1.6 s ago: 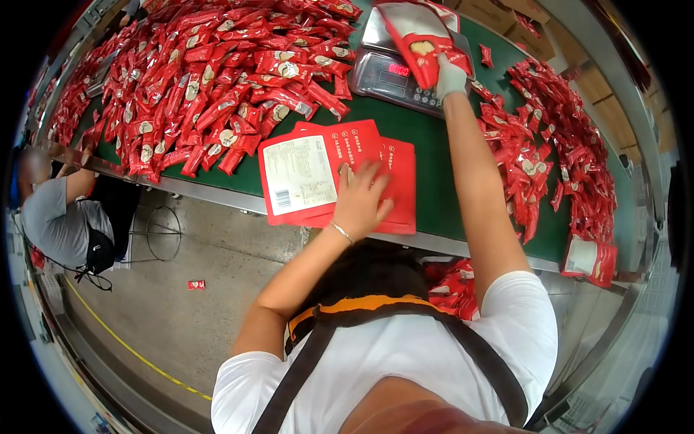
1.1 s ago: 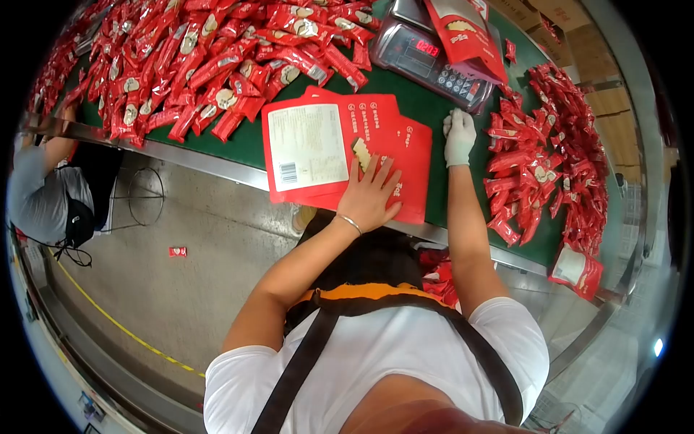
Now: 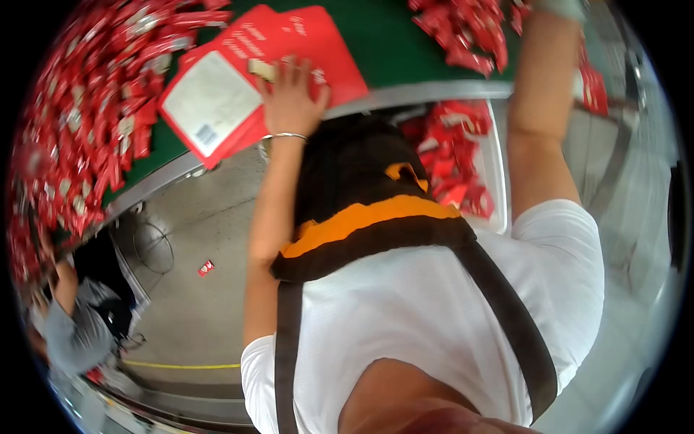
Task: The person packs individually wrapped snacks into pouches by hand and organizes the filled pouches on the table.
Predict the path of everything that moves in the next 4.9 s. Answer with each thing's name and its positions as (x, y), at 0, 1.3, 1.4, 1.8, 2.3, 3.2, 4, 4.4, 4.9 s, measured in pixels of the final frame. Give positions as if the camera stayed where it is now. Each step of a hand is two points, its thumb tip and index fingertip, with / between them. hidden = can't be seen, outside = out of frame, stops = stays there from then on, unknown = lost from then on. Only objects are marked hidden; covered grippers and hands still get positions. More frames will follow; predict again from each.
red snack pouch: hidden (491, 113) (472, 127) (472, 127) (472, 127) hidden hidden hidden hidden
red snack pouch: (232, 89) (232, 89) (232, 89) (232, 89) (232, 89) (240, 83) (244, 80) (250, 71) (242, 72)
bunch of red wrapped snacks: hidden (456, 60) (456, 60) (456, 60) (504, 41) (354, 38) (322, 41) hidden hidden
left hand: (324, 83)/(305, 56) (321, 83)/(308, 55) (321, 83)/(309, 55) (327, 72)/(315, 47) (316, 83)/(303, 62) (304, 43)/(291, 40) (286, 43)/(284, 45) (325, 33)/(323, 34) (313, 43)/(311, 43)
right hand: outside (442, 118)/(449, 120) (440, 109)/(444, 117) (480, 79)/(489, 64) (507, 49)/(520, 38) (379, 56)/(367, 33) (346, 50)/(317, 42) (306, 50)/(291, 49) (315, 66)/(294, 61)

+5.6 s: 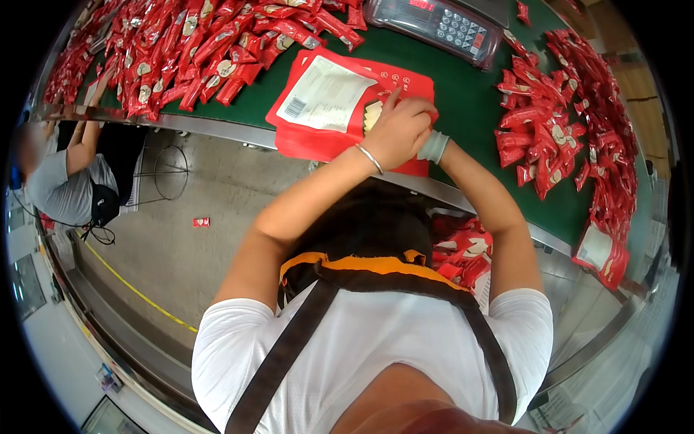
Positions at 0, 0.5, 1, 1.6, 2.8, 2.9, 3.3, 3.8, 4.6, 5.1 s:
red snack pouch: (351, 103) (357, 119) (355, 108) stops
bunch of red wrapped snacks: hidden hidden hidden (537, 171) (463, 145) (461, 149) (426, 111) hidden hidden hidden
left hand: (425, 126)/(423, 124) (378, 83)/(375, 78) (358, 92)/(353, 63) (365, 91)/(364, 64) unknown
right hand: (389, 132)/(378, 112) (383, 129)/(374, 112) (384, 121)/(378, 104) (543, 158)/(553, 154) (471, 162)/(475, 131) (472, 167)/(477, 139) (429, 120)/(421, 102) (422, 123)/(411, 111) (476, 125)/(479, 96) (470, 126)/(482, 102)

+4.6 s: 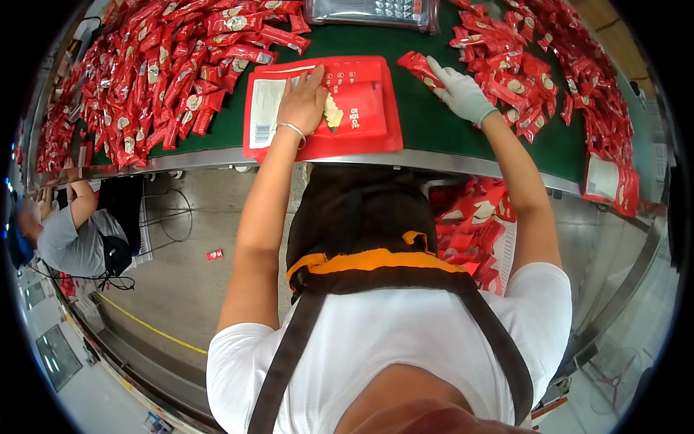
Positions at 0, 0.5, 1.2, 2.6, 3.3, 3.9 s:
red snack pouch: (317, 104) (317, 104) (322, 103) (306, 105) (302, 94) outside
left hand: (321, 82)/(317, 62) (321, 83)/(317, 63) (325, 88)/(317, 60) (331, 92)/(320, 62) (318, 59)/(313, 56) (334, 96)/(324, 76)
right hand: (436, 83)/(430, 55) (431, 86)/(435, 59) (363, 99)/(350, 82) (353, 104)/(339, 93) (339, 93)/(332, 79) outside

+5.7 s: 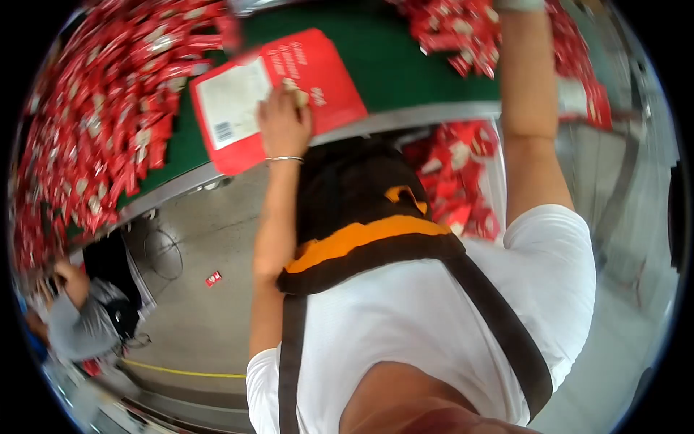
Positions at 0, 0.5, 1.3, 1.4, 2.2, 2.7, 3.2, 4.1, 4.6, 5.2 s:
red snack pouch: hidden (514, 189) (488, 140) (488, 140) hidden hidden hidden hidden hidden hidden
red snack pouch: (271, 98) (271, 98) (271, 98) (271, 98) (266, 86) (265, 87) (264, 88) (295, 91) (283, 83) (287, 86)
bunch of red wrapped snacks: hidden hidden hidden (476, 50) (457, 30) (404, 59) (376, 63) hidden hidden hidden
left hand: (304, 103)/(290, 88) (308, 103)/(302, 88) (326, 100)/(322, 77) (328, 99)/(326, 77) (334, 68)/(307, 59) (323, 81)/(300, 69) (320, 75)/(314, 79) (289, 53)/(284, 52) (274, 65)/(259, 41) (274, 62)/(261, 42)
right hand: outside (531, 188)/(526, 188) (465, 119)/(462, 116) (473, 93)/(475, 84) (462, 29)/(463, 2) (411, 56)/(414, 29) (397, 81)/(386, 48) (321, 91)/(314, 89) (314, 85)/(308, 85) (473, 46)/(484, 40)

